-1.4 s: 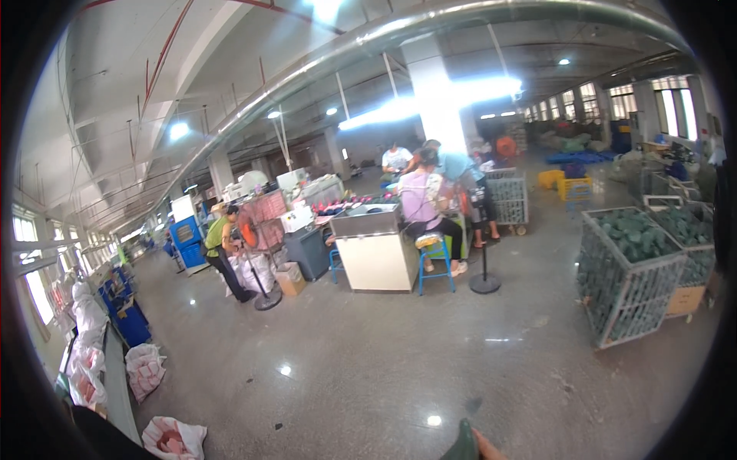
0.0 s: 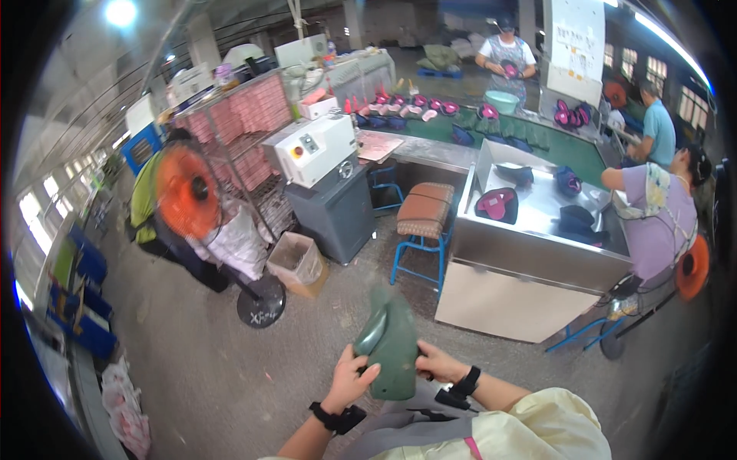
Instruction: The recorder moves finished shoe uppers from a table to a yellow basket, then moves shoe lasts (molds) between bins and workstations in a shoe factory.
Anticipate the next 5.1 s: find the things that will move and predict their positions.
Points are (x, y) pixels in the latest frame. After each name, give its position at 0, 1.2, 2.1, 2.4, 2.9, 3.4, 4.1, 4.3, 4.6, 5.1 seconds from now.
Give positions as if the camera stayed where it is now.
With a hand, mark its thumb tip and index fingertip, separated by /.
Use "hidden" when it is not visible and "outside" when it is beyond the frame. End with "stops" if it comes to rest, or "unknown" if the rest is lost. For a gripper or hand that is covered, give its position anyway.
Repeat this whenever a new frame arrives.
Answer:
green shoe last: (371, 331) (373, 111) (419, 107) (425, 109) (424, 104) (424, 104) hidden hidden hidden hidden
green shoe last: (396, 347) (397, 139) (437, 124) (437, 124) (441, 127) (444, 118) hidden hidden hidden hidden
small black scissors: hidden (367, 146) (405, 131) hidden hidden hidden hidden hidden hidden (401, 348)
left hand: (379, 368)/(373, 365) (372, 151)/(370, 133) (406, 132)/(406, 129) (389, 141)/(389, 144) (389, 145)/(388, 145) (391, 149)/(390, 150) (382, 177)/(382, 180) (359, 196)/(358, 199) (351, 234)/(346, 236) (426, 336)/(423, 333)
right hand: (411, 361)/(400, 346) (398, 143)/(389, 143) (439, 124)/(432, 127) (437, 121)/(442, 126) (441, 124)/(450, 127) (437, 123)/(435, 120) (369, 162)/(366, 163) (345, 177)/(342, 181) (333, 235)/(331, 239) (408, 343)/(405, 348)

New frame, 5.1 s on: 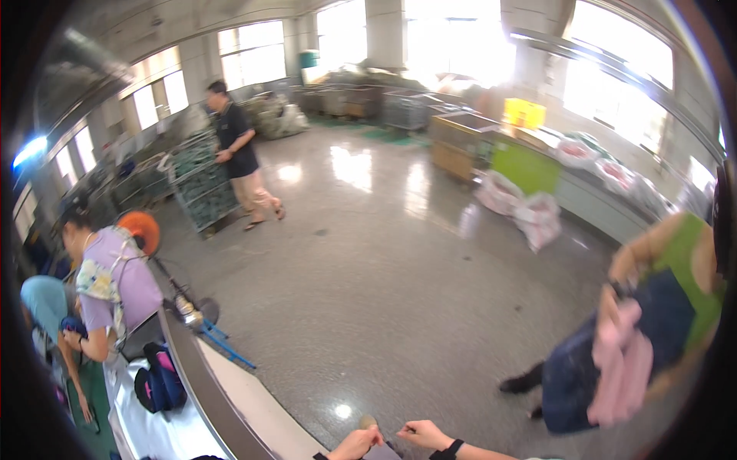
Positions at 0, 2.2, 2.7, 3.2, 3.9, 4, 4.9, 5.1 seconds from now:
small black scissors: (405, 432) hidden hidden hidden hidden (82, 235) (60, 269) (55, 280)
left hand: (381, 433)/(380, 439) (139, 150)/(141, 148) unknown
right hand: (398, 435)/(400, 433) (174, 212)/(175, 213) (185, 228)/(187, 229) (125, 226)/(126, 227) (122, 238)/(124, 239) (114, 243)/(115, 243) (71, 275)/(72, 277) (62, 274)/(61, 276)

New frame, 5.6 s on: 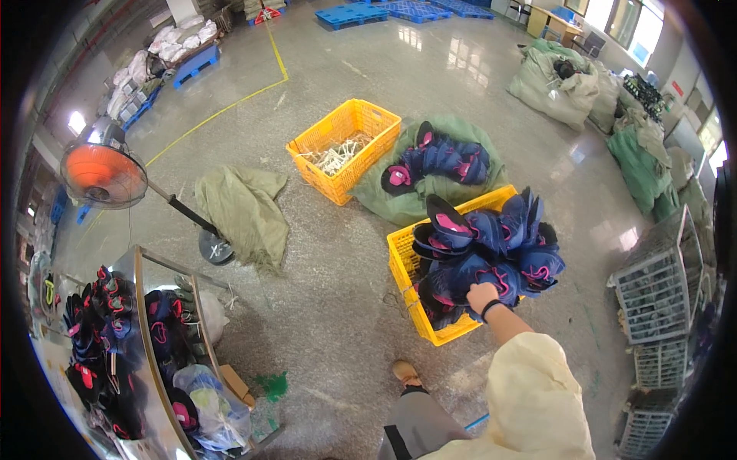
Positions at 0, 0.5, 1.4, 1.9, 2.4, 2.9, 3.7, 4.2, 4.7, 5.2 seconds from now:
strung bundle of navy shoe uppers: (489, 247) (469, 259) (100, 420) (138, 401) (122, 397) (132, 398) (148, 410) (141, 420) (130, 433) (124, 417)
small black scissors: outside (297, 434) hidden hidden hidden hidden hidden hidden hidden hidden
left hand: outside (302, 437)/(298, 432) unknown
right hand: (474, 297)/(475, 297) (502, 205)/(501, 185) (114, 365)/(106, 356) (152, 341)/(150, 339) (134, 357)/(122, 352) (135, 350)/(125, 352) (155, 394)/(142, 395) (139, 391)/(143, 389) (112, 424)/(106, 415) (94, 399)/(91, 407)

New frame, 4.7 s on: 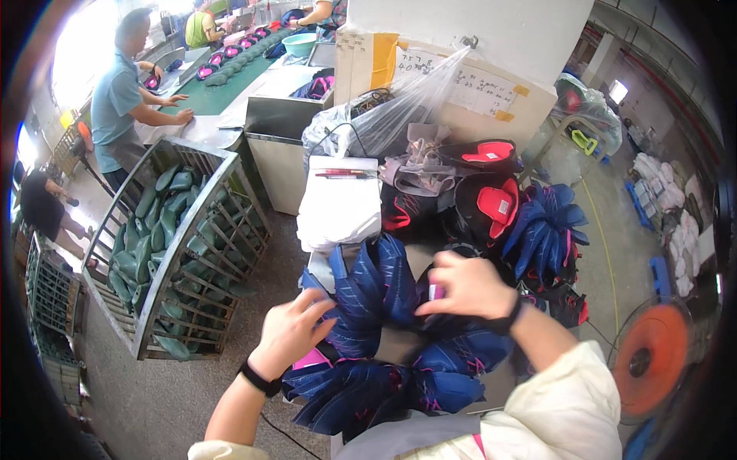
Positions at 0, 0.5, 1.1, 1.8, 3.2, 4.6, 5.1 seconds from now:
strung bundle of navy shoe uppers: (397, 333) (422, 317) (420, 326) (425, 328) (420, 323) (473, 318) (488, 325)
small black scissors: hidden hidden hidden hidden (406, 232) (550, 286) (611, 269)
left hand: (333, 323)/(329, 309) (414, 299)/(436, 277) (419, 318)/(427, 292) (412, 300)/(428, 273) (407, 239)/(409, 248) (524, 321)/(522, 272) (506, 319)/(490, 278)
right hand: (427, 311)/(442, 284) (477, 267)/(466, 238) (471, 319)/(473, 313) (516, 322)/(515, 319) (430, 296)/(431, 297) (569, 289)/(566, 294) (612, 257)/(607, 256)

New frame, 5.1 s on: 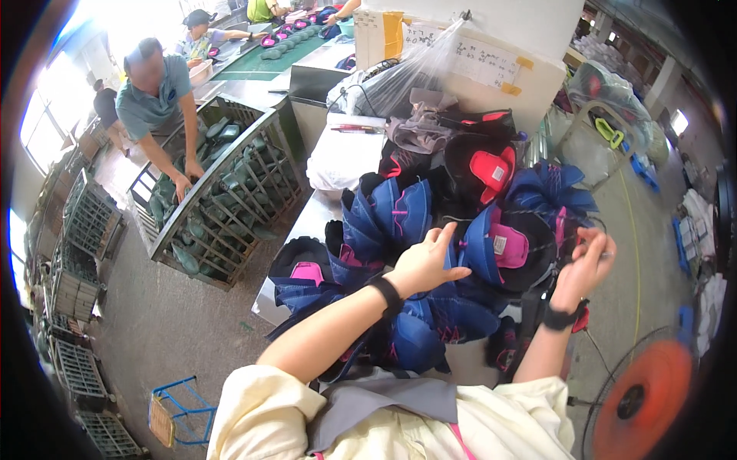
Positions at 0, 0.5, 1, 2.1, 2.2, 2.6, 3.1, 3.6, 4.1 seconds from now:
nested stack of navy shoe uppers: (351, 253) (339, 263) (343, 260) (339, 257) (337, 258) (296, 258) (270, 236) (265, 92) (261, 13)
left hand: (465, 271)/(454, 223) (322, 356)/(337, 343) (292, 318)/(291, 271) (287, 296)/(290, 260) (289, 295)/(298, 262) (252, 289)/(277, 270) (211, 253)/(245, 237) (213, 114)/(245, 94) (233, 68)/(230, 49)
right hand: (602, 234)/(597, 233) (506, 267)/(502, 262) (368, 340)/(383, 311) (376, 205)/(408, 200) (379, 209)/(410, 204) (337, 259)/(347, 260) (296, 253)/(306, 248) (296, 98)/(307, 93) (256, 24)/(258, 18)

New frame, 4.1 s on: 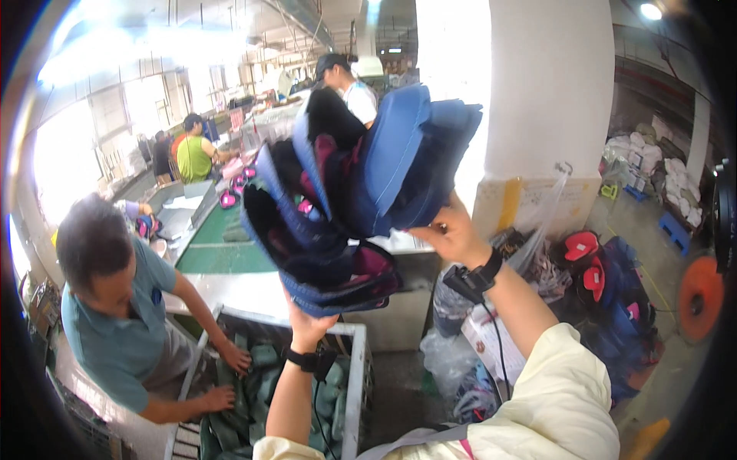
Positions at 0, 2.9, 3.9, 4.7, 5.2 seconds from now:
strung bundle of navy shoe uppers: (610, 345) (606, 364) (618, 366) outside hidden
nested stack of navy shoe uppers: (351, 195) hidden hidden (349, 215) (349, 215)
small black scissors: hidden hidden outside (645, 433) hidden
left hand: (338, 312)/(288, 269) (585, 391)/(581, 390) (623, 331)/(619, 330) outside unknown
right hand: (412, 234)/(414, 221) (578, 432)/(573, 430) (579, 458)/outside unknown

